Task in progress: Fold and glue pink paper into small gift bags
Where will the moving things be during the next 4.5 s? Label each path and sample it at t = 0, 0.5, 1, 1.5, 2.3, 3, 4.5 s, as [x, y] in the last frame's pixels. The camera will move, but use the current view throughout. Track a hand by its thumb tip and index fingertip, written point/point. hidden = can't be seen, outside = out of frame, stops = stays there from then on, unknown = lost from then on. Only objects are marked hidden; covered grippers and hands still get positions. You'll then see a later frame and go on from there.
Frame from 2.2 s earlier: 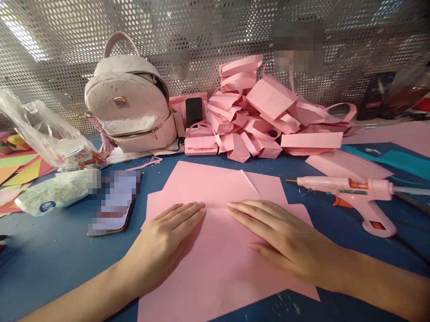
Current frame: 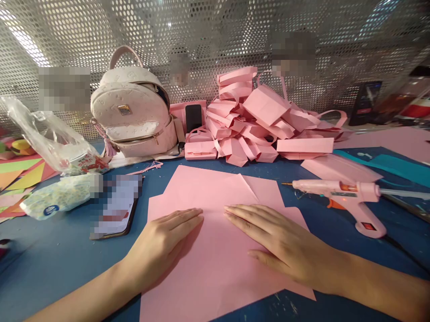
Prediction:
left hand: [188, 229]/[207, 218] [188, 229]/[206, 217] [189, 229]/[206, 218] [190, 229]/[206, 217] [194, 228]/[207, 218] [191, 226]/[208, 216] [186, 243]/[214, 225]
right hand: [247, 252]/[225, 216] [246, 253]/[225, 218] [246, 252]/[225, 217] [247, 251]/[225, 216] [250, 242]/[226, 217] [248, 241]/[227, 210] [245, 251]/[225, 213]

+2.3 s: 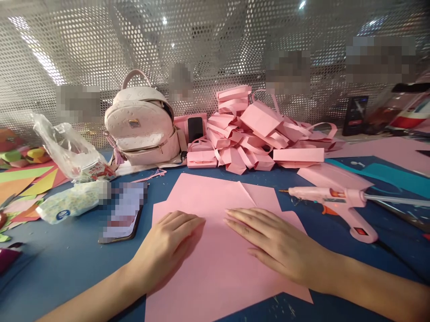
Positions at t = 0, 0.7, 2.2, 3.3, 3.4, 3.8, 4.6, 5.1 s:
left hand: [196, 232]/[208, 222] [194, 230]/[209, 220] [189, 246]/[214, 229] unknown
right hand: [248, 246]/[226, 222] [247, 245]/[227, 215] [244, 255]/[225, 218] stops

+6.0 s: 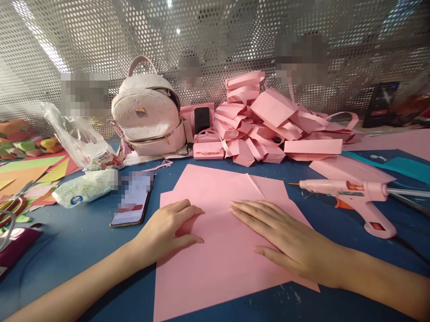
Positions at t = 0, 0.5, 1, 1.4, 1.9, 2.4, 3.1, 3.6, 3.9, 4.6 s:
left hand: [203, 239]/[204, 216] [202, 242]/[212, 212] [202, 248]/[212, 212] [201, 253]/[211, 213] [200, 257]/[211, 214] [200, 254]/[219, 222] [210, 276]/[235, 268] [205, 277]/[234, 268] [205, 278]/[232, 267] [201, 281]/[235, 273]
right hand: [253, 247]/[231, 211] [253, 245]/[231, 208] [251, 245]/[232, 208] [252, 247]/[231, 209] [253, 252]/[231, 210] [252, 249]/[230, 210] [249, 244]/[226, 213] [200, 228]/[183, 216] [173, 236]/[154, 224] [256, 223]/[237, 200]

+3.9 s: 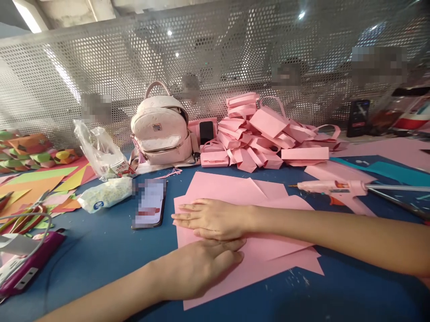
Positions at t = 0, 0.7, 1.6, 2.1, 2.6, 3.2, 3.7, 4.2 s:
pink paper sheet with a center crease: [245, 234] [239, 233] [238, 225] [239, 225] [239, 225] [242, 230] stops
left hand: [227, 267]/[248, 257] [224, 269]/[252, 261] [225, 274]/[252, 267] [222, 272]/[254, 267] [224, 273]/[256, 270] [221, 274]/[255, 265] [221, 270]/[248, 263] [225, 271]/[255, 264]
right hand: [194, 234]/[175, 225] [264, 220]/[246, 202] [278, 215]/[274, 198] [287, 212]/[287, 201] [292, 212]/[290, 202] [232, 223]/[217, 217] [195, 233]/[181, 225] [238, 221]/[222, 214]

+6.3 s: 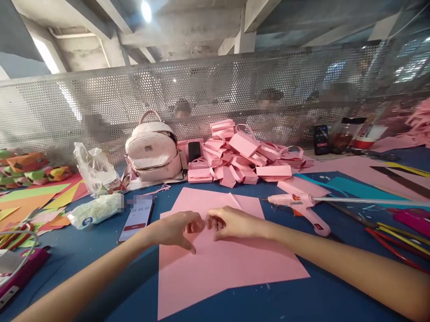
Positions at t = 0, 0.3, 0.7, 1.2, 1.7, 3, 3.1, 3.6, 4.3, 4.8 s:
pink paper sheet with a center crease: [227, 250] [229, 260] [225, 288] [233, 285] [220, 243] [198, 212] [199, 209] [198, 205] [201, 203] [213, 211]
left hand: [201, 255]/[200, 231] [204, 244]/[197, 245] [182, 250]/[178, 270] [163, 235]/[152, 255] [193, 220]/[216, 209] [209, 215]/[215, 202] [210, 217]/[214, 200] [210, 211]/[212, 192] [216, 213]/[213, 205] [191, 206]/[196, 191]
right hand: [215, 241]/[213, 231] [208, 240]/[214, 245] [247, 255]/[261, 271] [276, 252]/[293, 265] [245, 235]/[240, 244] [212, 220]/[202, 196] [213, 220]/[203, 196] [213, 233]/[205, 199] [217, 226]/[203, 200] [234, 200]/[225, 180]

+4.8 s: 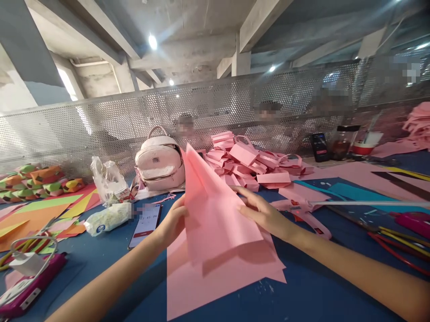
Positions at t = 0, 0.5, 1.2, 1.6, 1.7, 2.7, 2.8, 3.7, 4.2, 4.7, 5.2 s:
pink paper sheet with a center crease: [216, 215] [223, 228] [221, 237] [221, 257] [220, 258] [222, 256] [222, 256] [223, 247] [220, 247] stops
left hand: [196, 210]/[201, 198] [196, 206]/[201, 218] [197, 217]/[194, 234] [213, 224]/[200, 222] [211, 217]/[204, 220] [218, 279]/[215, 230] [218, 282]/[215, 232] [191, 241]/[212, 226] [190, 234]/[210, 226] [191, 236]/[211, 226] [185, 240]/[210, 228]
right hand: [234, 204]/[226, 186] [252, 207]/[245, 208] [257, 202]/[248, 180] [231, 214]/[223, 205] [231, 214]/[231, 214] [223, 245]/[210, 223] stops

